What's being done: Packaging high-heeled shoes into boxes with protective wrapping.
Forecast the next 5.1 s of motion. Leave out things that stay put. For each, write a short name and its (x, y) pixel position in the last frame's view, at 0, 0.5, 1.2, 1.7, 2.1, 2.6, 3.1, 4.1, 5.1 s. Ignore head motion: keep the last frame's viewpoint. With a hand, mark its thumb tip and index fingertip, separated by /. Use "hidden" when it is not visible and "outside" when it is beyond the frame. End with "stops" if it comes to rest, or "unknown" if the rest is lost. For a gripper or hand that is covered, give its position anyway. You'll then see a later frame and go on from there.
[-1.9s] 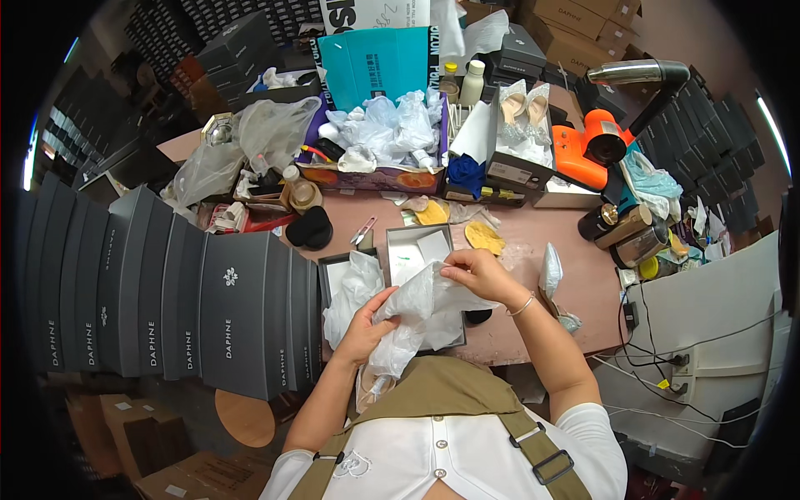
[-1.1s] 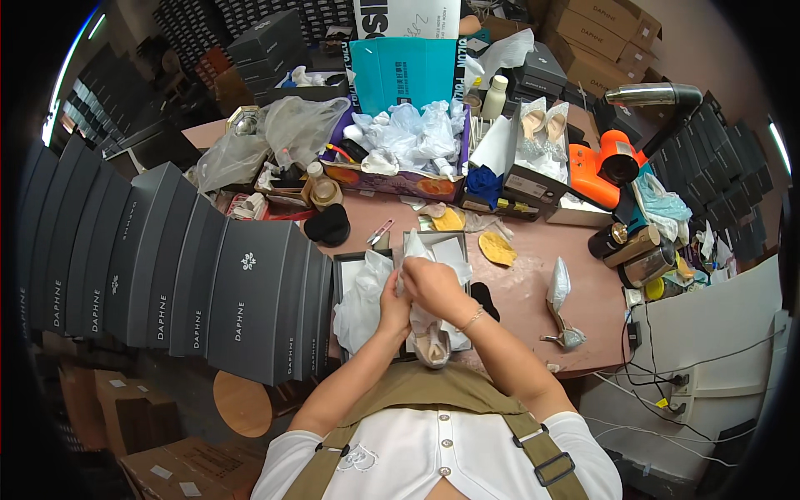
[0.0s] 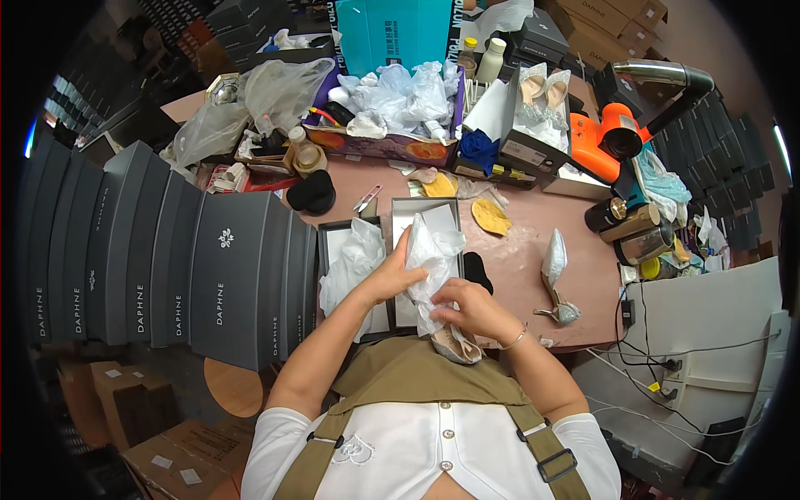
silver high-heeled shoe: (440, 304) (427, 318) (415, 313) (423, 300) (429, 302) (428, 299) (426, 302) (389, 298) (382, 310)
white tissue paper sheet: (431, 260) (429, 258) (422, 250) (422, 236) (427, 246) (426, 240) (422, 241) (423, 254) (413, 268)
left hand: (425, 272)/(411, 224) (419, 268)/(414, 227) (412, 268)/(411, 230) (422, 264)/(403, 221) (420, 276)/(411, 239) (422, 261)/(413, 234) (422, 252)/(405, 220) (410, 273)/(422, 265) (399, 281)/(402, 257)
right hand: (438, 312)/(438, 298) (428, 318)/(425, 293) (425, 306)/(423, 288) (430, 261)/(436, 228) (446, 275)/(448, 233) (448, 278)/(448, 229) (441, 279)/(449, 231) (450, 240)/(443, 207) (434, 251)/(436, 230)

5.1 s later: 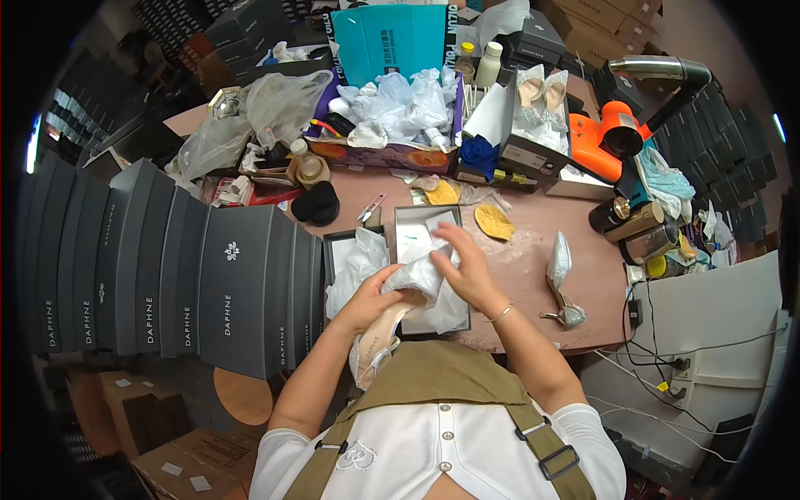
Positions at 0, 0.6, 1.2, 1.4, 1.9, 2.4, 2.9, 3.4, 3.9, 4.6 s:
silver high-heeled shoe: (389, 319) (438, 287) (466, 244) (466, 249) (468, 317) (460, 291) (452, 270) (445, 282) (476, 301) (430, 283)
white tissue paper sheet: (418, 278) (431, 241) (429, 217) (427, 215) (409, 289) (418, 263) hidden hidden hidden hidden
white dust bag: (355, 269) (355, 269) (361, 279) (337, 257) (370, 268) (368, 278) (439, 257) (439, 269) (494, 276) (430, 268)
white dust bag: (440, 312) (440, 312) (440, 312) (440, 312) (440, 312) (440, 312) (440, 312) (440, 312) (440, 312) (393, 189)
left hand: (404, 291)/(407, 267) (431, 273)/(418, 254) (346, 246)/(344, 248) (316, 235)/(313, 233) (378, 227)/(374, 225) (404, 250)/(405, 241) (479, 335)/(497, 324) (403, 300)/(401, 270) (468, 337)/(480, 292) (381, 198)/(363, 198)
right hand: (438, 261)/(440, 240) (454, 350)/(457, 300) (526, 280)/(490, 264) (523, 281)/(483, 266) (550, 329)/(500, 329) (531, 306)/(484, 296) (473, 287)/(458, 270) (423, 300)/(420, 270) (513, 288)/(495, 276) (435, 300)/(435, 287)

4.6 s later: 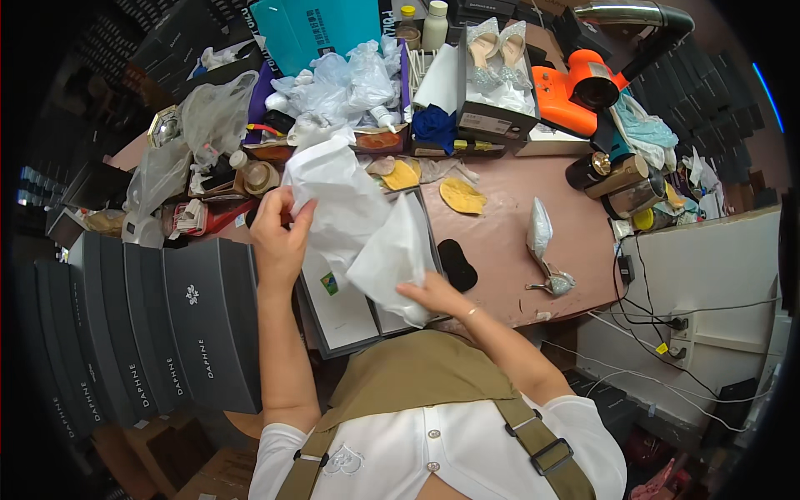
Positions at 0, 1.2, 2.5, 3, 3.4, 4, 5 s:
silver high-heeled shoe: (541, 247) (507, 264) (460, 260) (357, 260) (435, 261) (496, 271) (391, 254)
white dust bag: (395, 262) (393, 316) (393, 316) (393, 316) (393, 316) (397, 275) hidden
white dust bag: (332, 194) (351, 247) (454, 264) (354, 256) (436, 268) (495, 272) (390, 254)
left hand: (320, 208)/(301, 212) (321, 222)/(317, 214) (478, 363)/(490, 355) (347, 298)/(324, 265) (423, 229)/(401, 202) (416, 269)/(429, 249) (399, 280)/(404, 275)
right hand: (407, 293)/(407, 278) (570, 307)/(534, 292) (453, 281)/(452, 256) (384, 348)/(366, 326) (439, 248)/(426, 238) (498, 265)/(493, 251) (390, 246)/(409, 203)

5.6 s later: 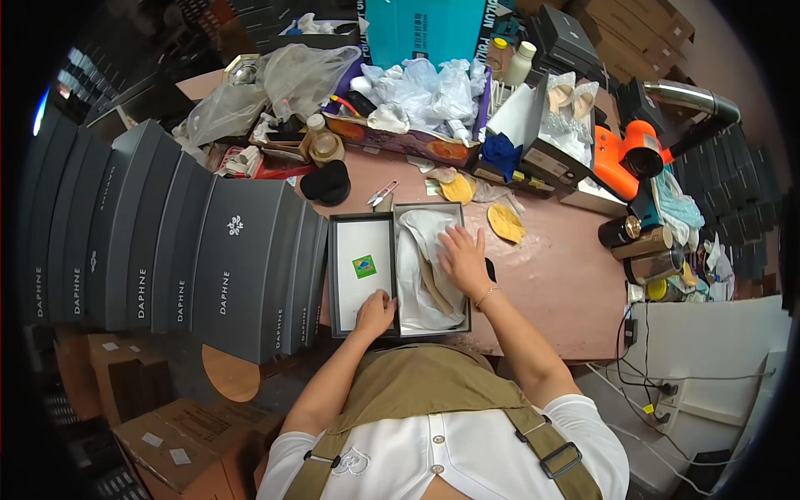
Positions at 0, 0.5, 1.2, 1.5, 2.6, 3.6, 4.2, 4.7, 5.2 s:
gray shoebox base: (431, 270) (431, 270) (419, 278) (422, 272) (571, 330) stops
gray Daphne shoebox lid: (362, 275) (367, 274) (421, 267) (429, 264) (595, 329) stops
black sponge pad: (489, 270) (489, 270) (489, 270) (489, 270) (474, 286) (435, 199) stops
gray Daphne shoebox lid: (235, 266) (235, 266) (235, 266) (235, 266) (235, 266) (268, 285) (450, 296) (364, 275) (364, 275)
gray shoebox base: (285, 275) (285, 275) (285, 275) (285, 275) (285, 275) (316, 275) (443, 306) (444, 275) (444, 275)
left hand: (391, 298)/(386, 294) (373, 317)/(365, 318) (387, 293)/(387, 281) (390, 289)/(388, 283) (469, 291)/(479, 282) (250, 283)/(236, 279) (406, 285)/(408, 288) (426, 292)/(436, 262) (442, 271)/(452, 256)
right hand: (446, 255)/(447, 234) (484, 296)/(487, 280) (440, 271)/(451, 270) (443, 269)/(453, 269) (604, 339)/(615, 324) (313, 288)/(330, 247) (480, 301)/(467, 305) (463, 276)/(467, 261) (424, 313)/(432, 298)

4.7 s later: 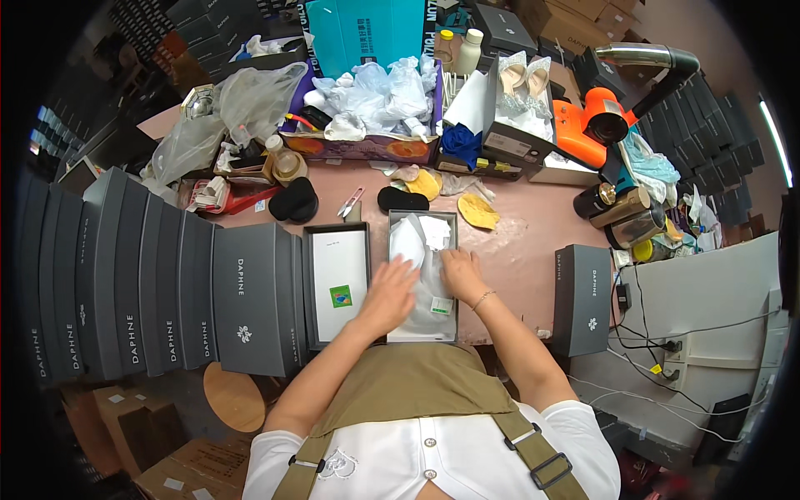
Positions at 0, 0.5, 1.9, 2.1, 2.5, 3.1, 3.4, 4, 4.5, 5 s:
white dust bag: (410, 256) (414, 268) (359, 245) (367, 253) (374, 269) (280, 253) (334, 296) stops
silver rhinestone high-heeled shoe: hidden hidden (355, 254) (360, 258) (368, 260) (476, 271) (411, 264) (391, 295) (380, 298) (381, 307)
white tissue paper sheet: hidden hidden hidden hidden hidden (440, 248) (387, 228) (367, 248) (357, 238) (378, 254)
left hand: (405, 294)/(410, 263) (419, 271)/(427, 255) (287, 254)/(309, 233) (285, 254)/(308, 233) (293, 259)/(318, 240) (246, 277)/(244, 270) (366, 287)/(378, 281) (352, 277)/(384, 263) (363, 260)/(402, 272) (366, 271)/(404, 286)
right hand: (441, 272)/(443, 257) (408, 316)/(414, 299) (401, 303)/(395, 299) (399, 280)/(401, 273) (459, 264)/(455, 252) (500, 292)/(495, 276) (428, 323)/(427, 295) (387, 281)/(391, 276) (407, 231)/(403, 214) (400, 233)/(397, 230)

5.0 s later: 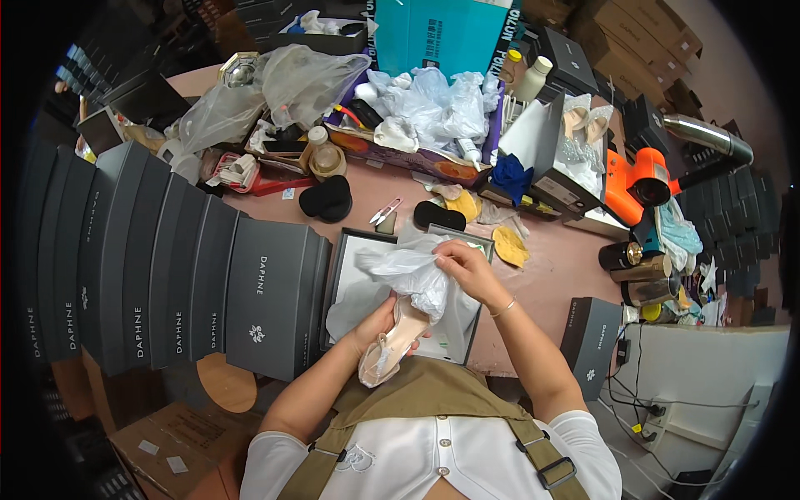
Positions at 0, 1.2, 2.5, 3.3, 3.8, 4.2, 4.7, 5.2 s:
silver rhinestone high-heeled shoe: (402, 327) (393, 299) (409, 335) (426, 329) (418, 341) (401, 320) (415, 340) (412, 339)
white tissue paper sheet: (410, 275) (439, 265) stops
left hand: (395, 290)/(429, 311) (357, 271)/(408, 280) (364, 266)/(398, 278) (408, 296)/(410, 271) (414, 309)/(420, 293) (399, 331)/(408, 313) (401, 350)/(412, 317) (396, 342)/(404, 308)
right hand: (438, 260)/(435, 255) (424, 104)/(424, 92) (373, 336)/(384, 312) (437, 343)/(446, 303) (448, 325)/(440, 303) (452, 320)/(443, 302) (458, 320)/(455, 290) (456, 331)/(453, 304)

